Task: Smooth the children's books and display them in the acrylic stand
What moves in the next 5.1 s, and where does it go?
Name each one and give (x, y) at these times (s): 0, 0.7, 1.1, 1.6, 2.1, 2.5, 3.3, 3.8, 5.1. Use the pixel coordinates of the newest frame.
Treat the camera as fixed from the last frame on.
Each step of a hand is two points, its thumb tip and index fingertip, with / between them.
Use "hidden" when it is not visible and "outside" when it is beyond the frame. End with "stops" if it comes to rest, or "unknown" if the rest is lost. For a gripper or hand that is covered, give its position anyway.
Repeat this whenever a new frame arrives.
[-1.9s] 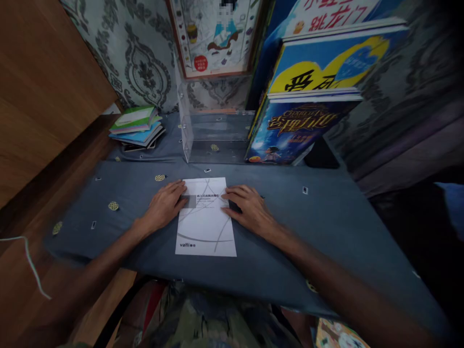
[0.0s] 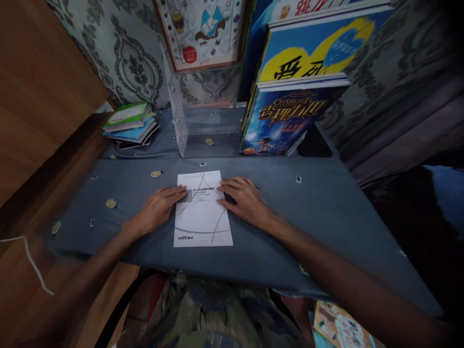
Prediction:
white Vatti manual booklet: (202, 208) (202, 209) (202, 208) (201, 208) (203, 209) (199, 209) (207, 216) (207, 160) (211, 182)
left hand: (173, 200)/(188, 194) (186, 222)/(206, 216) (206, 251)/(234, 250) (185, 235)/(193, 226) (185, 232)/(194, 222) (186, 213)/(185, 197) (195, 202)/(194, 201) (188, 165)/(192, 159) (197, 185)/(196, 179)
right hand: (219, 198)/(215, 192) (219, 198)/(214, 191) (217, 199)/(214, 191) (185, 214)/(177, 206) (196, 191)/(200, 175) (206, 217)/(209, 193) (207, 217)/(208, 193) (231, 166)/(223, 157) (230, 189)/(230, 174)

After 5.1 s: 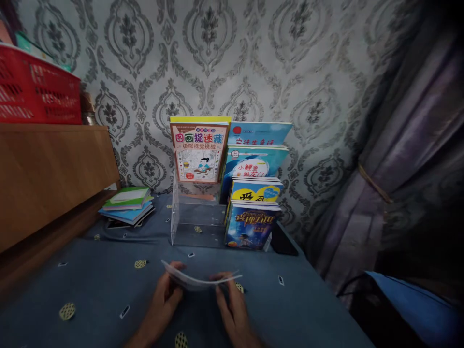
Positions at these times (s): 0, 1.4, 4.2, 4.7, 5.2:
white Vatti manual booklet: (199, 279) (199, 265) hidden hidden (194, 254)
left hand: (185, 282)/(184, 273) (177, 272)/(176, 254) (172, 139)/(165, 133) (178, 136)/(176, 137) (184, 139)/(181, 141)

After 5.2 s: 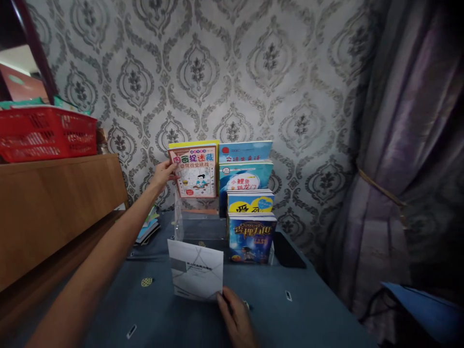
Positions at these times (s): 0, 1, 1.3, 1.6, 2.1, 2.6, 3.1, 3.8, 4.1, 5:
white Vatti manual booklet: (196, 271) (194, 272) (194, 272) (194, 272) (193, 272) (194, 272) (193, 273) (196, 271) (200, 251) (197, 193)
brown-bordered picture puzzle book: (195, 173) (192, 164) (193, 170) (191, 170) (193, 175) (193, 177) (193, 174) (198, 190) (197, 190) (197, 169)
left hand: (181, 163)/(178, 164) (174, 154)/(173, 155) (176, 158)/(174, 162) (174, 159)/(171, 164) (176, 163)/(173, 167) (176, 164)/(172, 170) (177, 162)/(175, 165) (182, 178)/(180, 182) (179, 180)/(175, 184) (181, 197)/(180, 197)
right hand: (217, 300)/(214, 290) (217, 298)/(211, 293) (217, 296)/(210, 294) (217, 297)/(212, 292) (217, 299)/(213, 292) (217, 296)/(211, 299) (217, 295)/(212, 300) (218, 295)/(212, 292) (216, 275)/(213, 275) (208, 211)/(212, 220)

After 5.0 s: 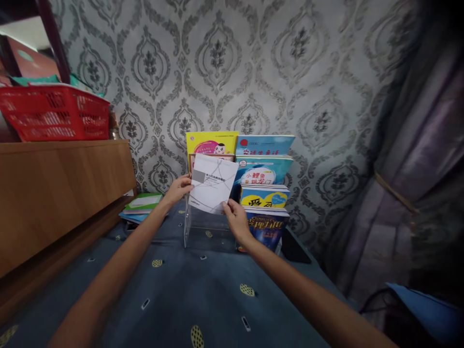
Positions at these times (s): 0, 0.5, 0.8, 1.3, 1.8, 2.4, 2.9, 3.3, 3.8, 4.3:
white Vatti manual booklet: (212, 184) (203, 168) (208, 172) (210, 181) (208, 184) (208, 184) (208, 184) (209, 184) (210, 183) (209, 188)
left hand: (195, 186)/(194, 186) (189, 177)/(188, 177) (191, 181)/(191, 182) (192, 188)/(192, 187) (191, 183)/(190, 184) (192, 180)/(191, 184) (189, 180)/(192, 184) (190, 181)/(193, 183) (189, 183)/(192, 182) (175, 195)/(178, 189)
right hand: (223, 202)/(225, 211) (226, 181)/(219, 177) (224, 188)/(221, 176) (223, 196)/(224, 182) (221, 197)/(222, 183) (221, 197)/(222, 183) (221, 200)/(221, 187) (222, 203)/(221, 188) (222, 206)/(220, 192) (219, 224)/(214, 208)

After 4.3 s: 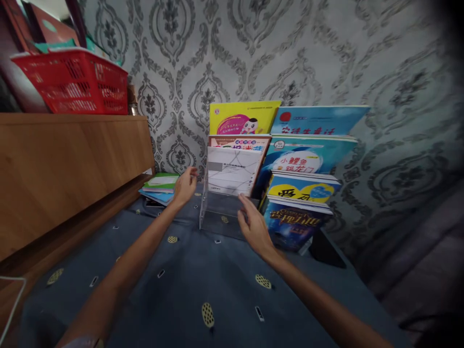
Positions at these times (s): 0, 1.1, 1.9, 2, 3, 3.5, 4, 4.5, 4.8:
green picture puzzle book: (161, 182) (162, 184) (159, 247) (162, 270) (205, 285) (206, 286) (206, 285) (205, 286) (196, 290)
left hand: (192, 177)/(196, 170) (161, 197)/(164, 196) (132, 279)/(147, 281) (128, 302)/(141, 302) (183, 237)/(188, 238) (178, 250)/(186, 245) (181, 247)/(186, 245) (183, 248)/(187, 245) (188, 247)/(190, 244)
right hand: (239, 211)/(235, 194) (230, 254)/(225, 242) (222, 261)/(214, 248) (204, 286)/(198, 259) (235, 331)/outside (180, 259)/(176, 241) (200, 252)/(198, 237) (224, 253)/(216, 240) (230, 249)/(222, 239)

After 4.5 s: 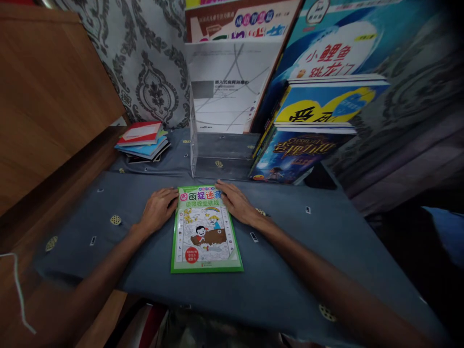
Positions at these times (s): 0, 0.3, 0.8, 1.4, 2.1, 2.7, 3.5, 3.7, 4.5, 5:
green picture puzzle book: (204, 228) (195, 233) (175, 227) (176, 225) (178, 226) (177, 230) (198, 211) stops
left hand: (178, 199)/(182, 196) (183, 197)/(185, 194) (212, 223)/(208, 212) (211, 220)/(211, 215) (211, 219)/(211, 214) (171, 212)/(171, 202) (192, 213)/(193, 207) (212, 254)/(217, 237) (214, 248)/(219, 241) (212, 253)/(217, 242)
right hand: (222, 196)/(212, 186) (227, 192)/(219, 184) (229, 203)/(217, 195) (231, 202)/(219, 193) (231, 207)/(219, 197) (217, 221)/(213, 222) (217, 194)/(213, 186) (217, 194)/(212, 186) (229, 240)/(213, 233) (231, 262)/(215, 258)

